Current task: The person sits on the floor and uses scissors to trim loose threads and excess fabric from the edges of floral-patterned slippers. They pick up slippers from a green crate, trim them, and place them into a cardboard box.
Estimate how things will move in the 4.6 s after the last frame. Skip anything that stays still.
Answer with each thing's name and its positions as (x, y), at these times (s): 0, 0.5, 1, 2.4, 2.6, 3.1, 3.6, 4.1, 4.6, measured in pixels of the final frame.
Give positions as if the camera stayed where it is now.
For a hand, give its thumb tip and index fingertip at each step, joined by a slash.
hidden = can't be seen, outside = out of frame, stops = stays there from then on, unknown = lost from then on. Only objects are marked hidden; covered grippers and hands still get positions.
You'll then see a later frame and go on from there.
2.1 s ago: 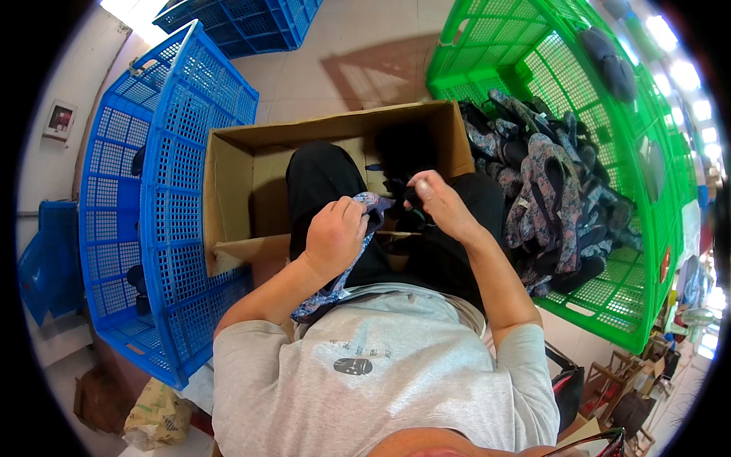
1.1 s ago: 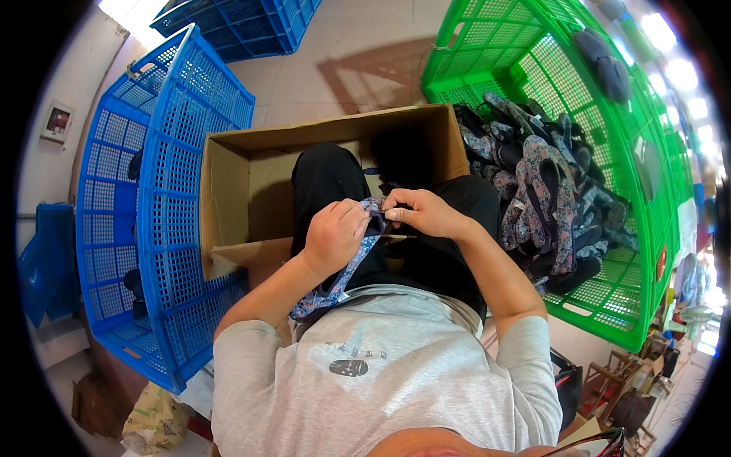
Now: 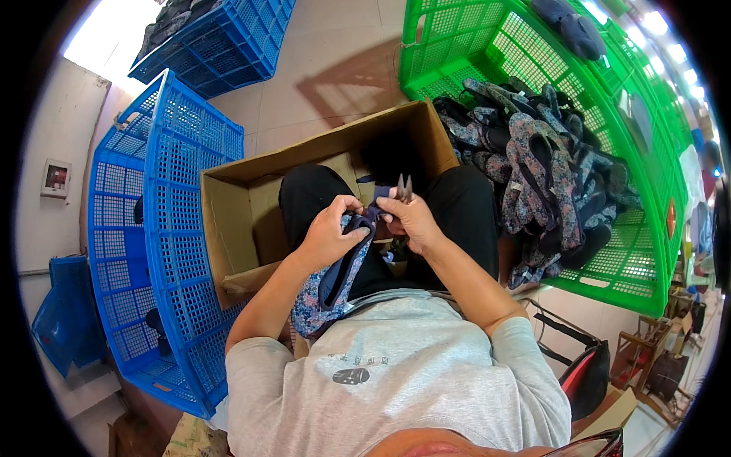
small black thread snips: (404, 191) (409, 193) (388, 228) (382, 216) (382, 215) (388, 210) (398, 218) (388, 221) (383, 209)
left hand: (366, 231)/(360, 210) (371, 215)/(363, 219) (373, 204)/(370, 211) (375, 203)/(370, 209) (376, 203)/(370, 210) (371, 183)/(372, 193) (352, 206)/(354, 184) (351, 245)/(365, 211) (356, 224)/(359, 200)
right hand: (381, 201)/(387, 206) (407, 194)/(398, 200) (388, 229)/(388, 234) (379, 214)/(381, 224) (379, 214)/(382, 224) (391, 208)/(390, 218) (382, 227)/(387, 225) (367, 235)/(377, 220) (378, 223)/(378, 201)

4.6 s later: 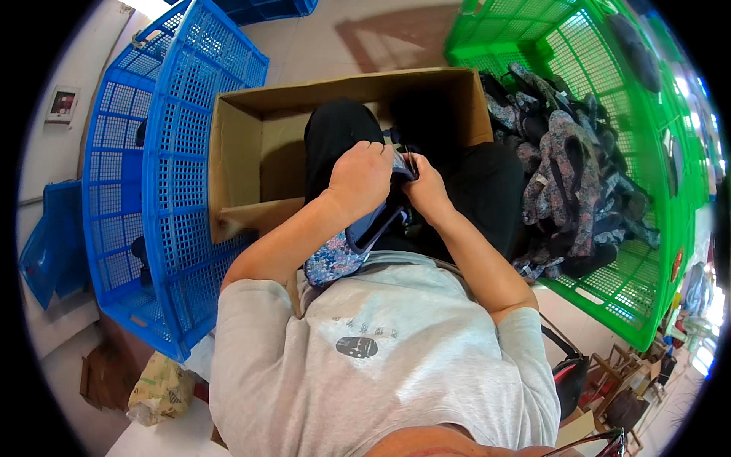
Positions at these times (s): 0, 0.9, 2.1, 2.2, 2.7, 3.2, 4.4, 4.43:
blue floral slipper with navy lining: (356, 228) (415, 214) (347, 144) (351, 144) (350, 179) (365, 189) stops
small black thread snips: (411, 165) hidden (444, 169) (452, 164) (447, 180) (442, 188) (455, 171) (461, 166)
left hand: (382, 174)/(391, 149) (410, 182)/(411, 170) (284, 127)/(309, 109) (282, 132)/(307, 116) (273, 128)/(279, 126) (387, 187)/(387, 175) (399, 158)/(396, 162) (400, 157)/(398, 161)
right hand: (403, 178)/(407, 155) (447, 187)/(442, 173) (424, 175)/(418, 160) (427, 173)/(424, 157) (418, 189)/(420, 172) (412, 199)/(414, 181) (445, 171)/(428, 166) (451, 166)/(431, 161)

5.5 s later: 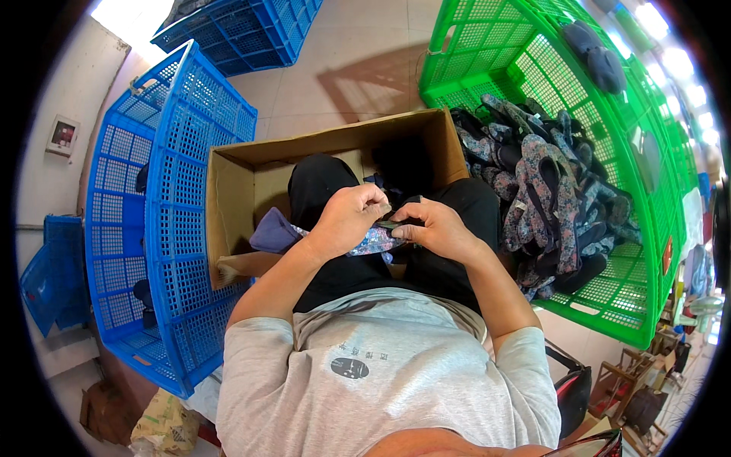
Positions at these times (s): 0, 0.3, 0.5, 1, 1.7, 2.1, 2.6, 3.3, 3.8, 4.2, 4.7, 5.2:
blue floral slipper with navy lining: (352, 242) (353, 242) (346, 236) (338, 225) (338, 213) (334, 197) (283, 184) (426, 179) (368, 221) (363, 217) (357, 229) (354, 234)
small black thread snips: (391, 225) (393, 222) (429, 217) (417, 224) (416, 213) (422, 213) (419, 218) (494, 198) (466, 210) (445, 219) (421, 229) (407, 216)
left hand: (384, 209)/(382, 208) (383, 203)/(380, 204) (371, 187)/(371, 191) (382, 152)/(385, 148) (356, 232)/(345, 219) (324, 201)/(318, 194) (266, 174)/(267, 172) (419, 187)/(418, 176) (357, 221)/(353, 216) (339, 218)/(331, 215) (334, 215)/(331, 210) (326, 222)/(324, 217)
right hand: (396, 236)/(397, 222) (397, 231)/(396, 219) (404, 237)/(402, 215) (393, 238)/(394, 224) (400, 212)/(399, 218) (405, 212)/(402, 221) (406, 215)/(402, 224) (464, 196)/(470, 195) (378, 257)/(385, 251) (356, 249)/(366, 246) (399, 234)/(395, 220) (389, 216)/(391, 216)

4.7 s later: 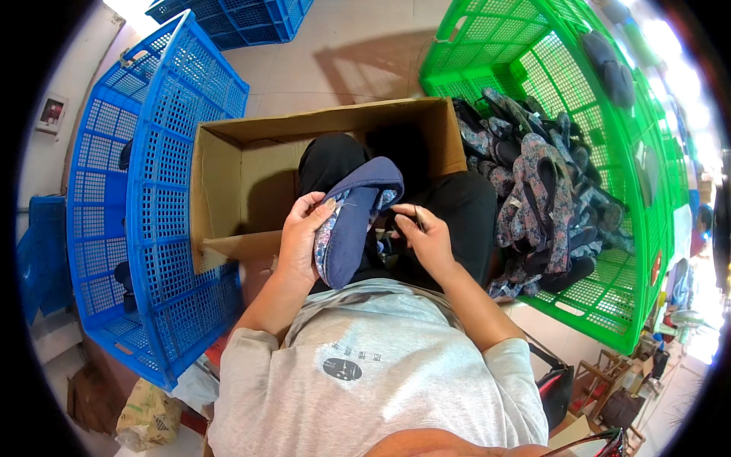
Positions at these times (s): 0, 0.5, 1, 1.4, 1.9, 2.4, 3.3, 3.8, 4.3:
blue floral slipper with navy lining: (354, 217) (349, 221) (352, 218) (345, 203) (340, 206) (337, 206) (339, 205) (341, 203) (332, 234)
small black thread snips: (419, 221) (404, 206) (419, 207) (411, 214) (398, 221) (411, 211) (381, 215) (378, 220) (376, 230)
left hand: (331, 202)/(326, 195) (322, 208)/(319, 202) (324, 224)/(322, 205) (374, 220)/(378, 218) (376, 208)/(373, 214) (361, 202)/(360, 206) (369, 206)/(365, 206) (369, 207)/(368, 209) (410, 147)/(409, 141)
right hand: (396, 224)/(393, 210) (385, 204)/(387, 205) (398, 209)/(402, 211) (388, 215)/(389, 216) (375, 221)/(376, 222) (403, 209)/(387, 211) (387, 207)/(382, 223) (380, 219)/(375, 226) (358, 243)/(364, 227)

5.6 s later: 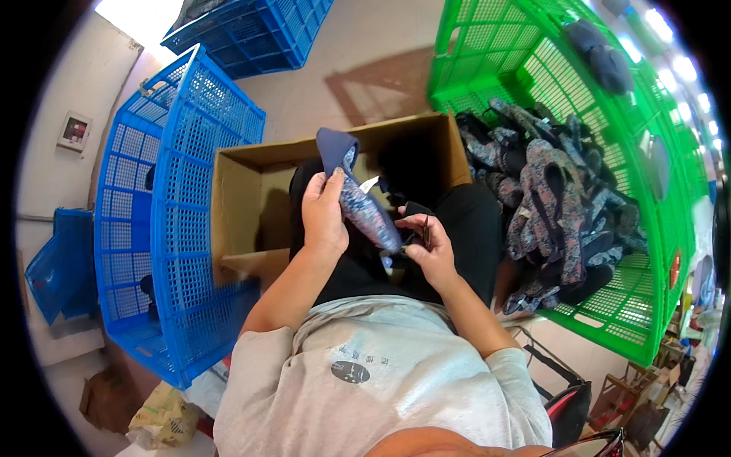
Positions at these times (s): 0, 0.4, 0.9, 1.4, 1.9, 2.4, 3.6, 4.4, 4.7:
blue floral slipper with navy lining: (356, 197) (419, 208) (371, 244) (368, 237) (366, 230) (357, 222) (364, 211) (354, 209) (356, 206)
small black thread snips: (426, 233) (468, 203) hidden hidden hidden hidden hidden (374, 200) (375, 199)
left hand: (339, 172)/(343, 174) (409, 196)/(408, 200) (362, 227)/(359, 232) (359, 221)/(353, 217) (352, 206)/(343, 210) (346, 209)/(338, 209) (364, 227)/(353, 222) (329, 196)/(332, 189) (345, 213)/(347, 193)
right hand: (403, 244)/(406, 219) (440, 209)/(451, 194) (377, 252)/(388, 239) (361, 251)/(370, 238) (362, 225)/(369, 215) (353, 213)/(358, 211) (363, 195)/(365, 199) (354, 202)/(355, 208) (359, 202)/(358, 206)

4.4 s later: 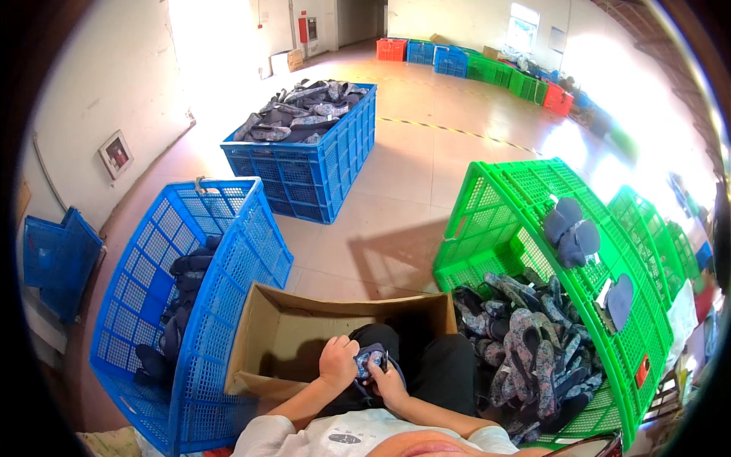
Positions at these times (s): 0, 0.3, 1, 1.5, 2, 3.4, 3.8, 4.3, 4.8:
blue floral slipper with navy lining: (370, 367) (372, 366) (380, 374) (376, 367) (373, 362) (352, 351) (373, 367) (384, 374) (371, 361)
small black thread snips: (385, 362) (387, 361) (408, 365) (397, 370) (389, 363) (412, 363) (401, 366) (410, 363) (421, 354)
left hand: (353, 355)/(356, 351) (364, 369)/(368, 355) (372, 382)/(374, 363) (369, 353)/(367, 347) (360, 340)/(360, 329) (325, 327)/(326, 311) (373, 385)/(374, 328) (383, 397)/(398, 340) (371, 378)/(357, 340)
right hand: (371, 362)/(369, 366) (374, 362)/(372, 365) (391, 371)/(399, 359) (389, 381)/(391, 372) (383, 375)/(385, 366) (403, 373)/(401, 365) (394, 378)/(387, 372) (403, 367)/(402, 360) (411, 355)/(401, 355)

